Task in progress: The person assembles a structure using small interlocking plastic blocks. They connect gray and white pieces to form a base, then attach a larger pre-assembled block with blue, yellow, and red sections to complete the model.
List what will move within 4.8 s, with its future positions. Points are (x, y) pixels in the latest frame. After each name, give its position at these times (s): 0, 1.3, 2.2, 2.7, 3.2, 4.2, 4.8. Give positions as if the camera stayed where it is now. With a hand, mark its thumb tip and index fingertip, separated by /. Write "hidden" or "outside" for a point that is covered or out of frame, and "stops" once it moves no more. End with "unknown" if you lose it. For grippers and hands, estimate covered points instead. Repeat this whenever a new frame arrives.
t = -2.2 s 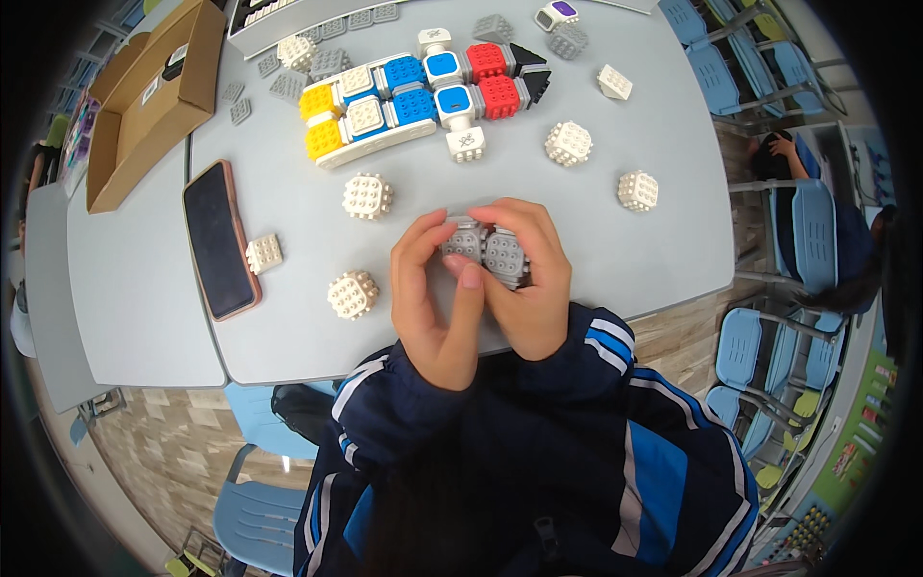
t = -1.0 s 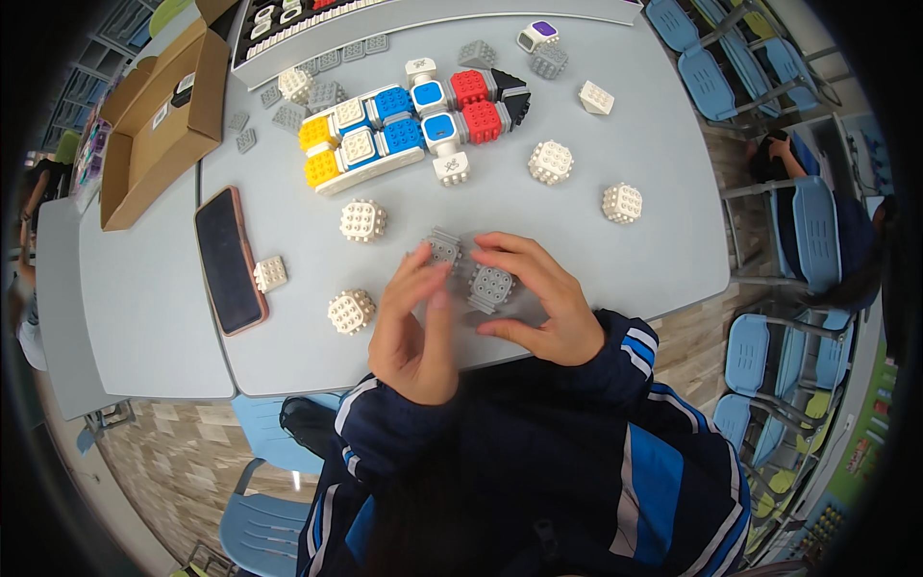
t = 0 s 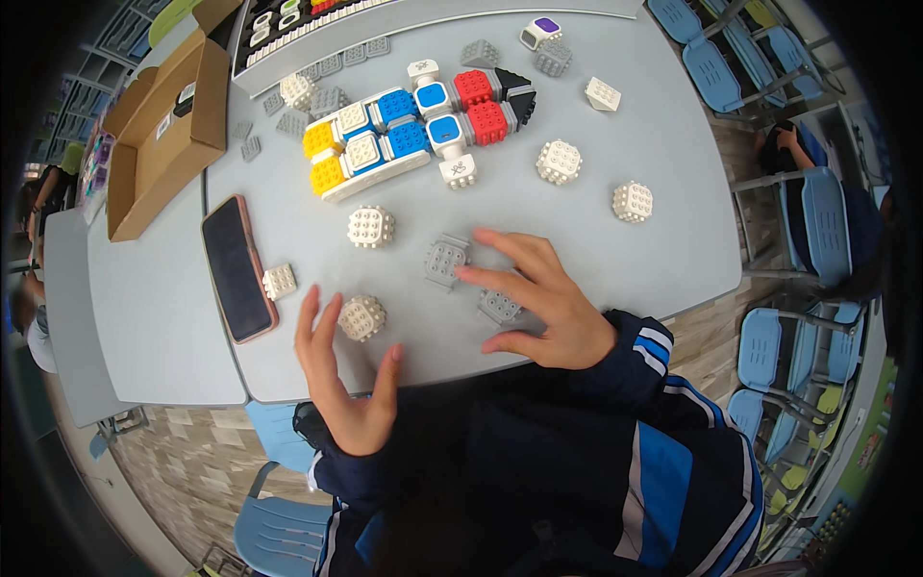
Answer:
gray studded cube block: (447, 260) (456, 284) (464, 340) (455, 300) (443, 307) (424, 339) (421, 327)
small white studded block: (361, 316) (456, 331) (473, 378) (466, 344) (465, 345) (458, 367) (451, 367)
large white studded block: (371, 226) (371, 226) (371, 226) (371, 226) (368, 227) (392, 293) (389, 293)
left hand: (382, 344)/(340, 300) (473, 367)/(428, 291) (461, 401)/(453, 312) (457, 364)/(429, 263) (387, 238)/(363, 206) (390, 314)/(381, 263) (389, 313)/(380, 268)
right hand: (489, 348)/(462, 271) (482, 375)/(456, 245) (498, 384)/(461, 310) (494, 354)/(451, 261) (493, 358)/(449, 276) (495, 372)/(459, 325) (481, 372)/(419, 345)

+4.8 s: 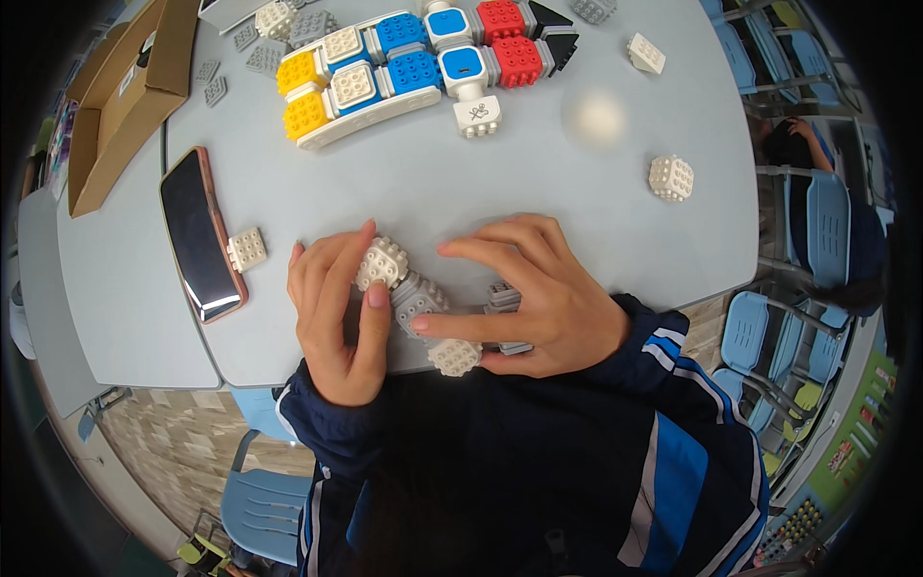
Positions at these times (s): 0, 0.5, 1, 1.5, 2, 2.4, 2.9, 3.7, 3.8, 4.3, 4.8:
gray studded cube block: (418, 303) (433, 320) (449, 328) (436, 314) (433, 317) (445, 319) (428, 302) (367, 236) stops
gray studded cube block: (506, 314) (506, 314) (506, 314) (506, 314) (506, 314) (506, 314) (506, 314) (496, 296) (487, 298) (487, 301) (507, 284)
small white studded block: (454, 353) (464, 361) (470, 369) (461, 363) (450, 366) (457, 365) (443, 354) (362, 289) stops
large white studded block: (381, 264) (402, 270) (429, 278) (421, 264) (420, 266) (432, 270) (421, 247) (379, 178) stops
large white studded block: (596, 118) (596, 118) (596, 118) (596, 118) (596, 118) (596, 118) (596, 118) (596, 118) (596, 118) (596, 118) (543, 166)
left hand: (380, 286)/(369, 231) (451, 377)/(384, 232) (449, 394)/(411, 244) (447, 381)/(396, 228) (474, 383)/(402, 230) (472, 367)/(418, 235) (465, 369)/(402, 212) (387, 304)/(339, 254) (406, 317)/(369, 272) (461, 345)/(448, 294) (476, 323)/(484, 267)
right hand: (484, 353)/(419, 330) (492, 363)/(426, 269) (497, 372)/(440, 250) (487, 356)/(434, 238) (468, 369)/(430, 227) (471, 369)/(435, 235) (458, 358)/(431, 209) (484, 347)/(493, 248) (481, 356)/(485, 248) (492, 349)/(487, 253) (533, 236)/(536, 161)

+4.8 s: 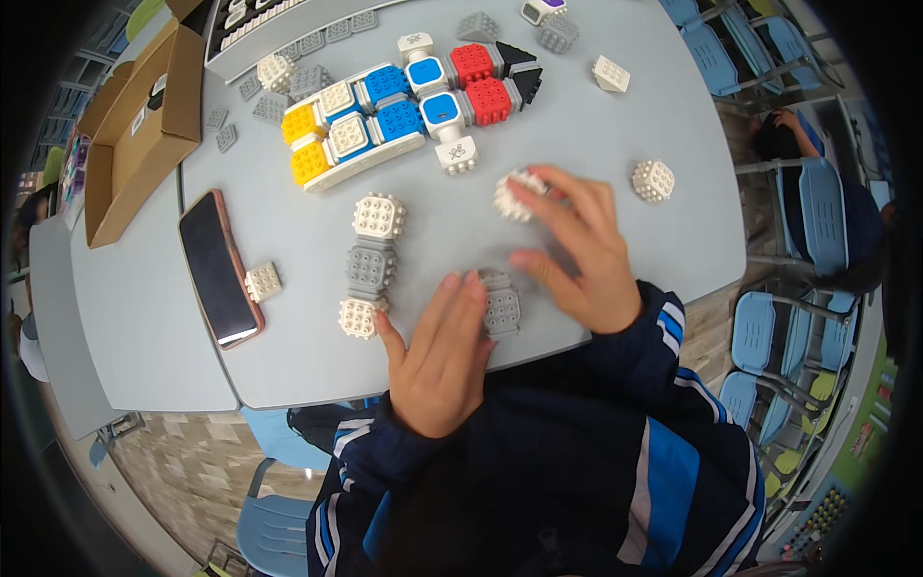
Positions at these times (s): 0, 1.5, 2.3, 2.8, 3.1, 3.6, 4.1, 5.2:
gray studded cube block: (499, 304) (501, 309) (499, 314) (511, 323) (512, 327) (511, 341) (507, 311) (501, 300)
large white studded block: (519, 195) (498, 251) (496, 258) (502, 277) (500, 280) (502, 298) (485, 262) (477, 254)
small white studded block: (652, 180) (652, 180) (652, 180) (652, 180) (652, 180) (652, 180) (652, 180) (537, 344)
left hand: (474, 343)/(475, 290) (466, 348)/(470, 301) (465, 351)/(468, 308) (498, 369)/(469, 283) (522, 385)/(467, 268) (524, 370)/(474, 273) (508, 340)/(456, 257) (533, 387)/(476, 268)
right hand: (519, 259)/(513, 190) (507, 346)/(497, 250) (504, 347)/(494, 260) (516, 349)/(494, 255) (521, 356)/(496, 251) (508, 374)/(490, 276) (508, 338)/(488, 231) (544, 371)/(538, 321)

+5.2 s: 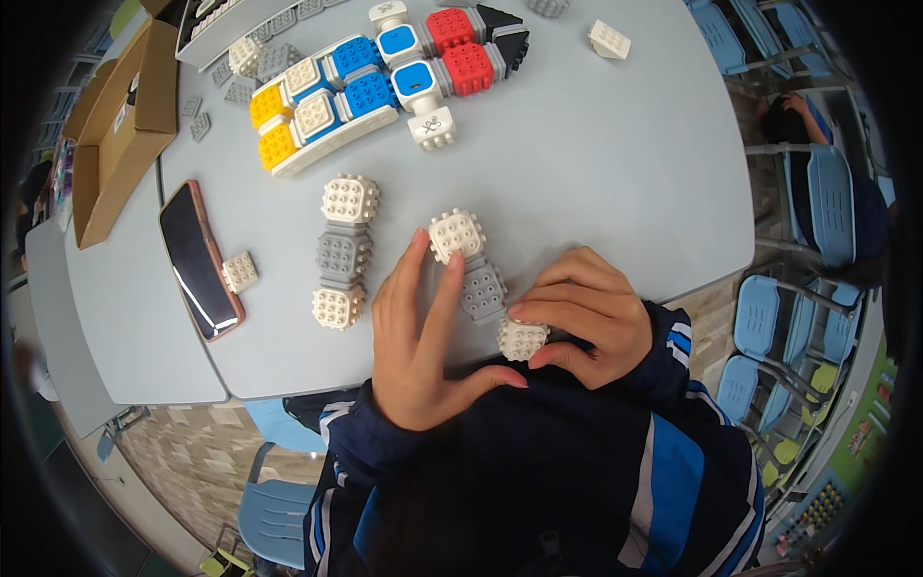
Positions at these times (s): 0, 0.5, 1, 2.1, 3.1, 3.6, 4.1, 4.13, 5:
gray studded cube block: (482, 288) (484, 287) (489, 286) (492, 307) (484, 295) (477, 281) (444, 268) (445, 268) (425, 312)
large white studded block: (456, 237) (456, 235) (457, 234) (477, 253) (470, 241) (469, 223) (486, 235) (486, 236) (467, 265)
small white studded block: (522, 338) (510, 331) (504, 339) (503, 355) (493, 345) (483, 332) (407, 306) (408, 306) (404, 342)
left hand: (522, 379)/(457, 252) (504, 356)/(464, 254) (499, 355)/(470, 252) (509, 385)/(456, 257) (476, 354)/(454, 244) (503, 369)/(451, 246) (422, 322)/(411, 283) (422, 324)/(412, 287) (383, 301)/(378, 269)
right hand: (534, 362)/(526, 309) (529, 361)/(534, 302) (529, 361)/(518, 315) (514, 369)/(486, 217) (493, 350)/(473, 221) (488, 342)/(477, 191) (481, 316)/(480, 207) (483, 310)/(480, 208) (542, 256)/(540, 243)

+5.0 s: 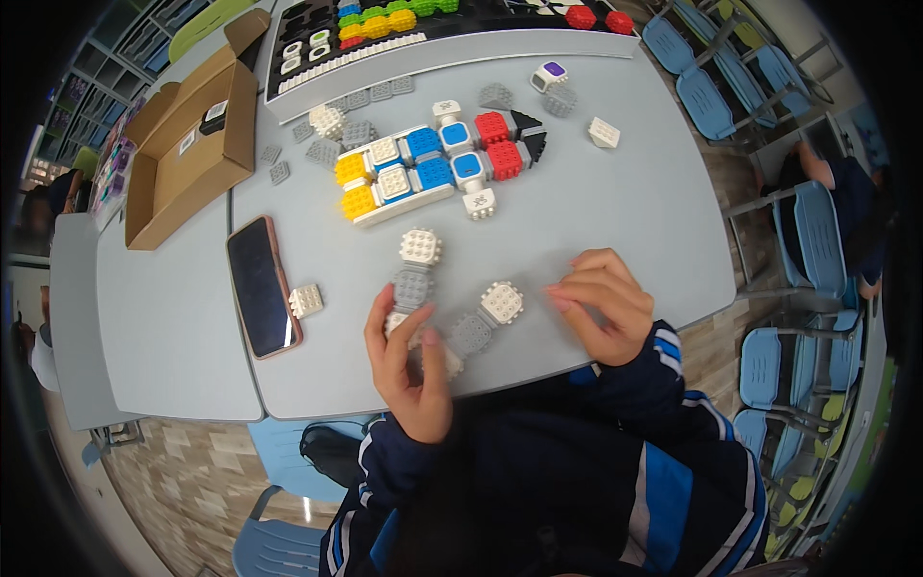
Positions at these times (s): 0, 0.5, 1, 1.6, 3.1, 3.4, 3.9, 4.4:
gray studded cube block: (412, 286) (445, 302) (452, 302) (453, 305) (452, 298) (459, 275) stops
gray studded cube block: (472, 333) (472, 333) (472, 333) (472, 333) (490, 348) (508, 354) (509, 367) (509, 367)
small white studded block: (402, 326) hidden hidden (431, 336) (427, 331) (431, 309) stops
large white studded block: (420, 247) (471, 270) (475, 271) (477, 272) (478, 264) (485, 242) stops
large white studded block: (502, 301) (502, 301) (502, 301) (502, 301) (519, 321) (546, 342) (547, 361) (547, 361)
small white studded block: (448, 362) (448, 362) hidden hidden (448, 369) (466, 360) (469, 373) (469, 373)
flat gray connector plate: (358, 98) hidden hidden hidden (512, 268) (504, 282) (484, 333) (467, 323)
flat gray connector plate: (379, 91) (379, 91) hidden hidden (534, 229) (524, 257) hidden hidden
flat gray connector plate: (402, 85) (402, 85) (393, 96) (390, 103) (546, 221) (537, 248) stops
left hand: (432, 335)/(430, 308) (431, 340)/(447, 322) (451, 347)/(456, 325) (455, 350)/(461, 327) (469, 356)/(463, 320) (495, 362)/(472, 296) (499, 363)/(428, 275) (469, 342)/(430, 277)
right hand: (556, 298)/(555, 286) (392, 100)/(367, 84) (395, 114)/(369, 101) (394, 110)/(372, 103) (542, 257)/(499, 252) (540, 277)/(501, 266) (509, 332)/(494, 313) (491, 325)/(478, 312)

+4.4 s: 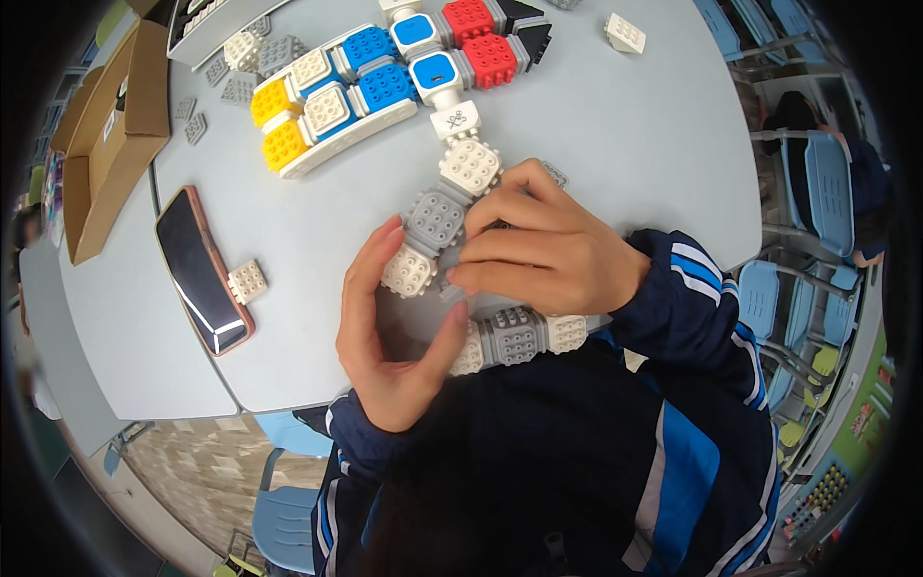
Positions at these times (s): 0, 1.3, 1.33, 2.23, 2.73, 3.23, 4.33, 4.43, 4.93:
gray studded cube block: (436, 219) (432, 234) (431, 234) (418, 239) (422, 242) (420, 250) (421, 254) (423, 251) (426, 239)
small white studded block: (408, 270) (408, 289) (408, 288) (387, 285) (391, 292) (389, 291) (385, 289) (385, 284) (391, 278)
large white studded block: (470, 167) (465, 180) (466, 182) (461, 197) (461, 204) (458, 210) hidden hidden (476, 208)
flat gray connector plate: (451, 286) (434, 299) (434, 298) (405, 299) (405, 304) (400, 303) (395, 301) (395, 295) (397, 292)
flat gray connector plate: hidden (500, 238) (500, 238) (500, 242) (456, 266) (440, 271) (434, 276) (437, 268) (439, 265)
flat gray connector plate: (554, 176) (554, 176) (554, 176) (554, 176) (554, 176) (554, 176) (554, 176) (549, 183) (525, 216)
left hand: (456, 309)/(395, 231) (431, 311)/(387, 242) (430, 311)/(387, 242) (401, 310)/(376, 239) (431, 306)/(405, 213) (424, 287)/(404, 208) (416, 282)/(407, 210) (416, 283)/(407, 208) (429, 284)/(420, 188)
right hand: (483, 287)/(464, 274) (519, 390)/(488, 326) (518, 374)/(492, 309) (512, 257)/(505, 230) (481, 282)/(477, 263) (455, 276)/(434, 228) (451, 262)/(422, 226) (464, 263)/(430, 217) (537, 223)/(534, 199)

